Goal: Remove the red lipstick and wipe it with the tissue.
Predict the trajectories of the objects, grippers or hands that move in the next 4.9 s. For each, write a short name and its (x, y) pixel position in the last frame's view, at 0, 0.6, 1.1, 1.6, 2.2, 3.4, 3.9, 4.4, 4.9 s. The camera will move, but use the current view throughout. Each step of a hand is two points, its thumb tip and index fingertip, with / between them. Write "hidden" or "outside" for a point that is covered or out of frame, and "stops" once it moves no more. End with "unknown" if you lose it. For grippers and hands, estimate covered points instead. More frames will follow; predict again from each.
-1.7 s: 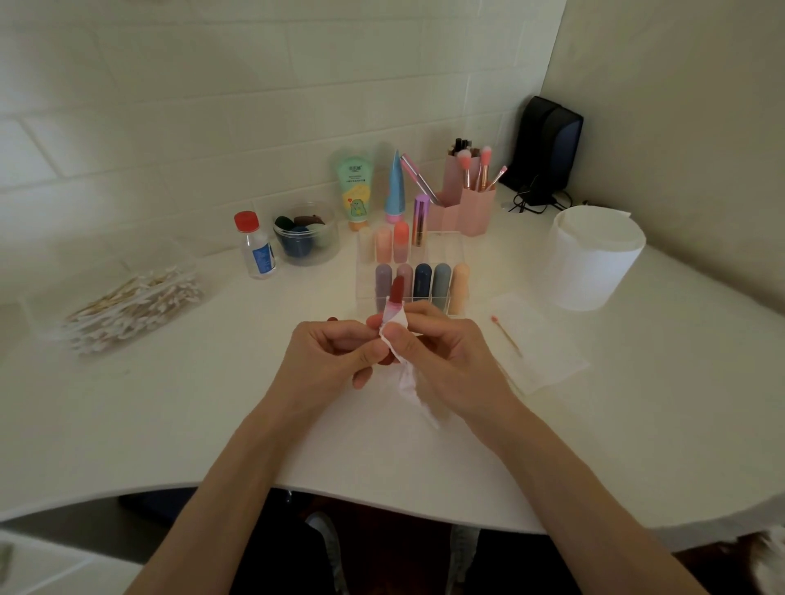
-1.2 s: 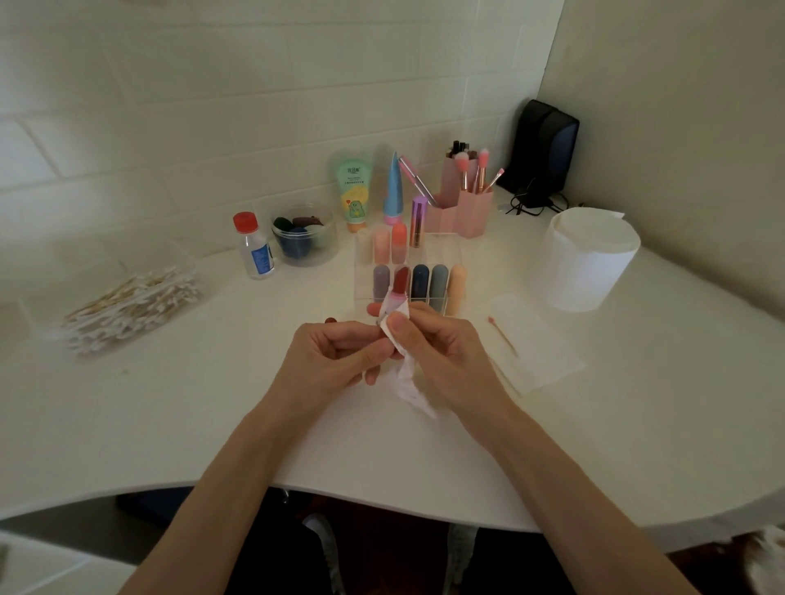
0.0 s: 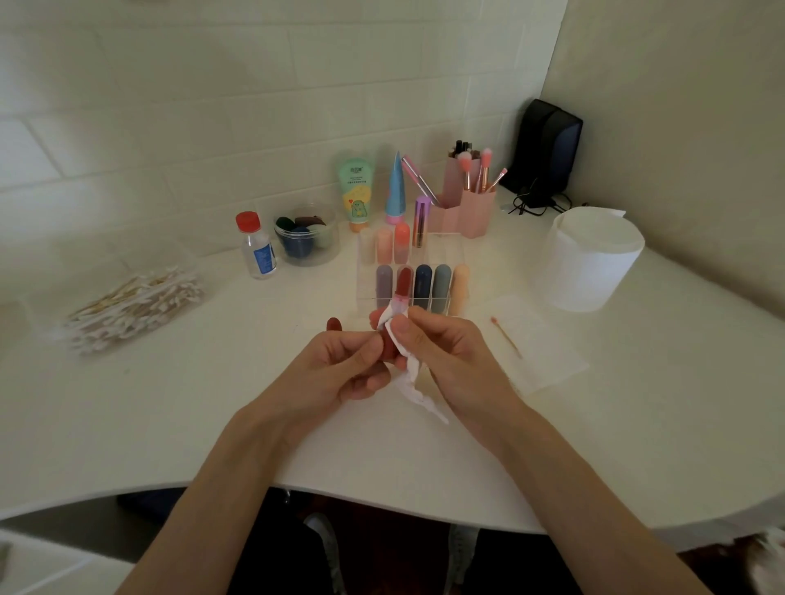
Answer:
red lipstick: (397, 309) (402, 309) (402, 309) (403, 309) (398, 311) (398, 313) (399, 313) (394, 321) (377, 305)
crumpled stained white tissue: (411, 364) (410, 368) (411, 364) (409, 362) (403, 355) (401, 370) (404, 371) (406, 370) (425, 346)
left hand: (379, 337)/(406, 360) (382, 332)/(407, 351) (375, 330)/(402, 350) (377, 325)/(402, 343) (379, 327)/(394, 350) (377, 319)/(397, 351) (374, 331)/(402, 346) (391, 350)/(384, 341) (378, 332)/(384, 317)
right hand: (402, 321)/(377, 320) (404, 320)/(386, 320) (404, 316)/(388, 319) (407, 315)/(391, 312) (398, 319)/(384, 316) (399, 318)/(385, 322) (402, 316)/(389, 325) (397, 324)/(393, 323) (420, 311)/(417, 305)

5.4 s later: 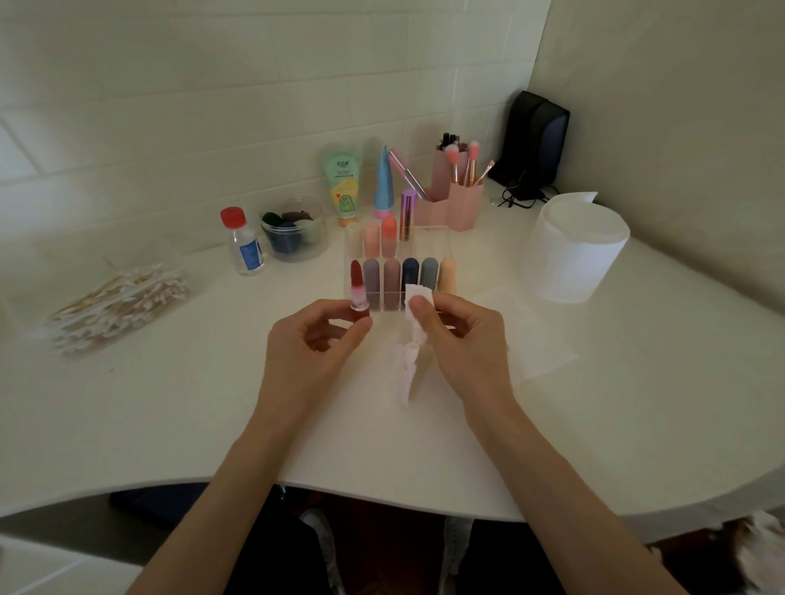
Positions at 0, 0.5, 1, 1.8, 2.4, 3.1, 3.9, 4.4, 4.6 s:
red lipstick: (359, 298) (368, 315) stops
red lipstick cap: (318, 315) (318, 315) (318, 315) (318, 315) (335, 343) (333, 351) (328, 345) (335, 351) (328, 349)
crumpled stained white tissue: (412, 343) (411, 346) (409, 348) (411, 349) (382, 370) (381, 382) (367, 377) (369, 409) (351, 408)
left hand: (366, 323)/(362, 308) (373, 333)/(368, 319) (373, 333)/(365, 326) (324, 317)/(317, 295) (317, 339)/(329, 340) (328, 347)/(351, 345) (314, 341)/(334, 341) (322, 347)/(340, 345) (315, 341)/(333, 342)
right hand: (419, 297)/(414, 297) (419, 300)/(414, 301) (415, 302)/(411, 306) (424, 297)/(413, 307) (383, 330)/(387, 322) (359, 352)/(364, 337) (349, 367)/(348, 344) (349, 363)/(351, 347) (357, 366)/(346, 346)

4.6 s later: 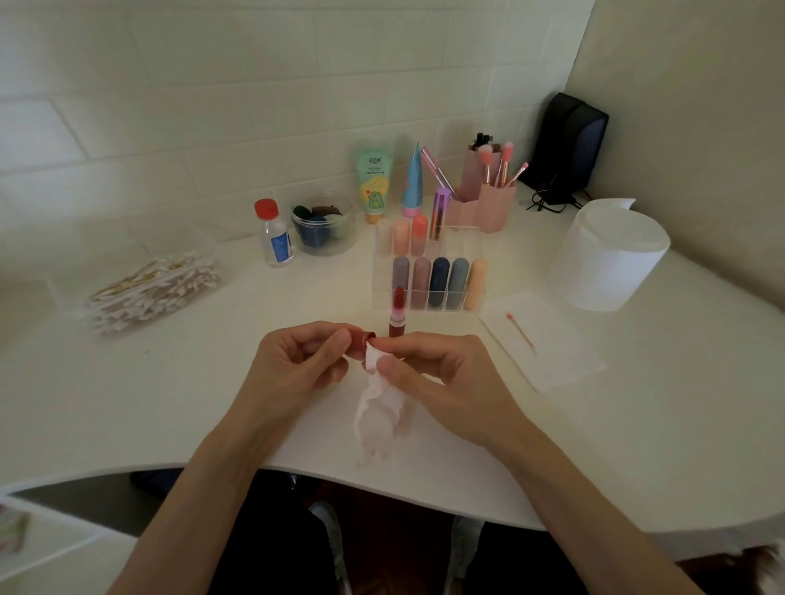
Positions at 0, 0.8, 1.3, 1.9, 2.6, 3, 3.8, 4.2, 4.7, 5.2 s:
crumpled stained white tissue: (379, 404) (349, 397) (348, 393) (346, 390) (349, 391) (348, 388) (355, 391) (351, 390) (355, 383) (356, 383)
left hand: (346, 335)/(363, 338) (354, 338)/(372, 349) (357, 349)/(370, 349) (358, 344)/(375, 350) (372, 338)/(380, 340) (357, 337)/(381, 351) (368, 353)/(365, 329) (367, 347)/(378, 336) (356, 335)/(380, 330) (356, 337)/(375, 331)
right hand: (387, 362)/(376, 342) (378, 370)/(379, 341) (381, 365)/(387, 354) (382, 363)/(385, 351) (382, 362)/(385, 349) (387, 357)/(388, 344) stops

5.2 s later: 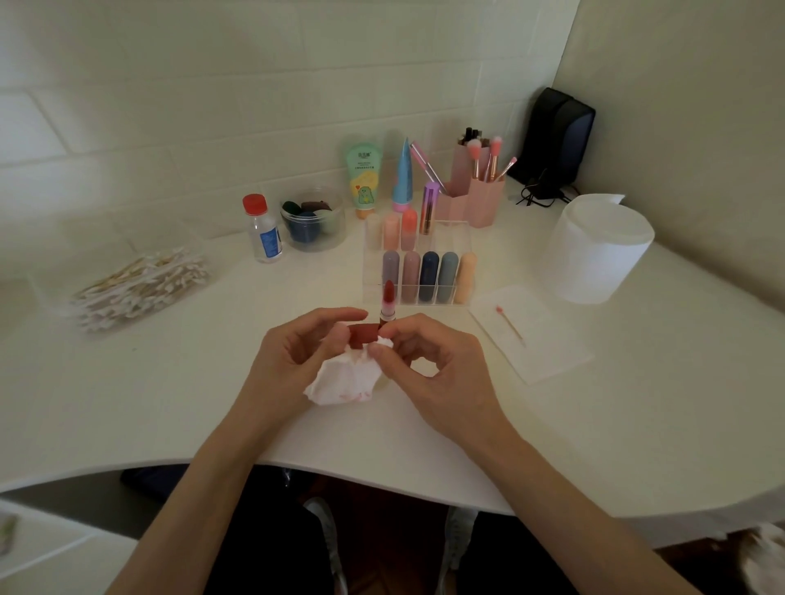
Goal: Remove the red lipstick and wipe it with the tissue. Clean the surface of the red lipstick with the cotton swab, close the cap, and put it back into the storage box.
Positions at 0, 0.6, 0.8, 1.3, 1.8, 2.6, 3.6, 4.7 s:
red lipstick: (388, 308) (388, 308) (388, 308) (388, 308) (388, 308) (388, 308) (388, 308) (379, 287)
red lipstick cap: (362, 334) (356, 337) (357, 339) (358, 340) (360, 339) (315, 322) stops
crumpled stained white tissue: (346, 377) (341, 381) (339, 380) (341, 382) (344, 381) (392, 390) (401, 386) (401, 386)
cotton swab: (512, 326) (512, 326) (512, 326) (512, 326) (512, 326) (512, 326) hidden (460, 285)
left hand: (346, 331)/(365, 325) (337, 323)/(366, 335) (341, 333)/(358, 334) (343, 327)/(367, 339) (345, 330)/(369, 340) (322, 327)/(312, 304) (337, 323)/(332, 296) (390, 309)/(392, 308)
right hand: (376, 349)/(379, 338) (376, 350)/(377, 339) (374, 354)/(377, 341) (374, 352)/(377, 341) (375, 353)/(378, 341) (405, 360)/(406, 345) (466, 314)/(465, 302) (474, 295)/(467, 290)

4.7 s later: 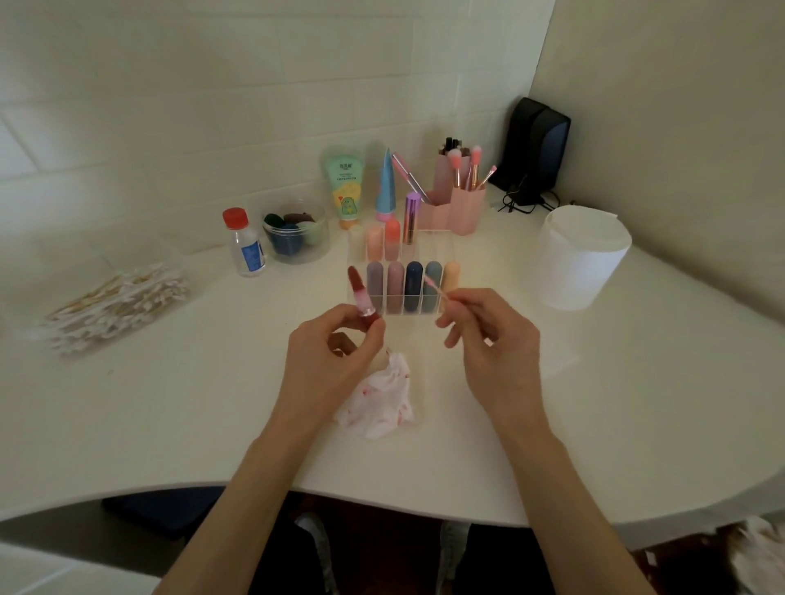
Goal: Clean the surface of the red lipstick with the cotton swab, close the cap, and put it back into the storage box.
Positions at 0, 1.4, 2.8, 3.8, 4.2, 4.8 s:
red lipstick: (363, 299) (382, 307) (381, 311) (374, 314) stops
cotton swab: (444, 296) (394, 326) (391, 330) stops
left hand: (375, 321)/(377, 320) (371, 321)/(384, 347) (378, 329)/(380, 327) (386, 349)/(387, 322) (382, 345)/(387, 325) (384, 345)/(376, 321)
right hand: (458, 304)/(450, 300) (405, 333)/(394, 316) (402, 334)/(391, 316) (403, 337)/(392, 318) (403, 338)/(390, 318) (401, 338)/(390, 324)

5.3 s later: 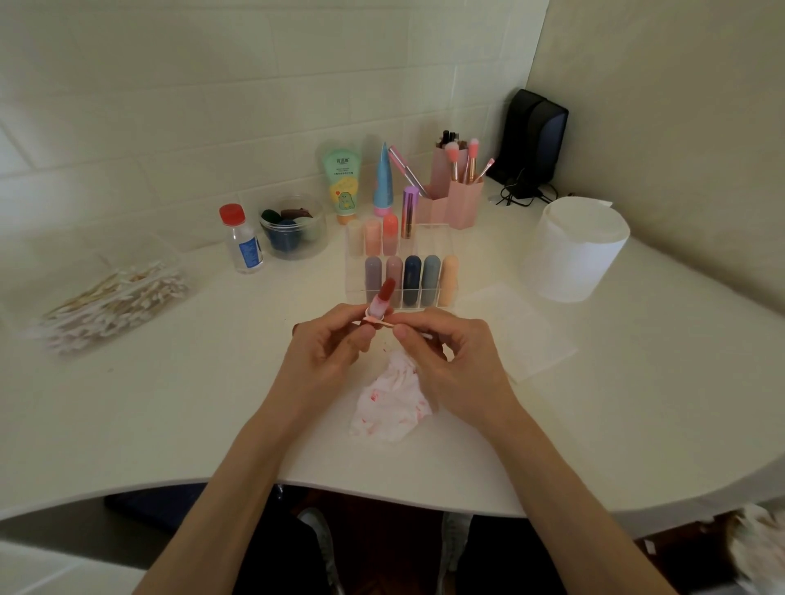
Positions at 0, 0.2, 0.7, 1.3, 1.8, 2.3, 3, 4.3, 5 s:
cotton swab: (389, 324) (389, 321) (388, 323) (396, 323) (407, 331) (393, 324) (418, 328) (483, 317) (484, 315)
left hand: (371, 325)/(382, 314) (370, 331)/(373, 302) (367, 327)/(382, 323) (363, 327)/(381, 324) (375, 338)/(380, 307) (365, 333)/(367, 317) (373, 339)/(377, 319) (380, 320)/(370, 316) (316, 320)/(301, 300)
right hand: (400, 330)/(389, 314) (402, 327)/(390, 311) (403, 329)/(392, 313) (407, 327)/(396, 314) (402, 331)/(393, 321) (406, 329)/(397, 321) (411, 328)/(401, 321) (477, 308)/(467, 301) (475, 305)/(466, 301)

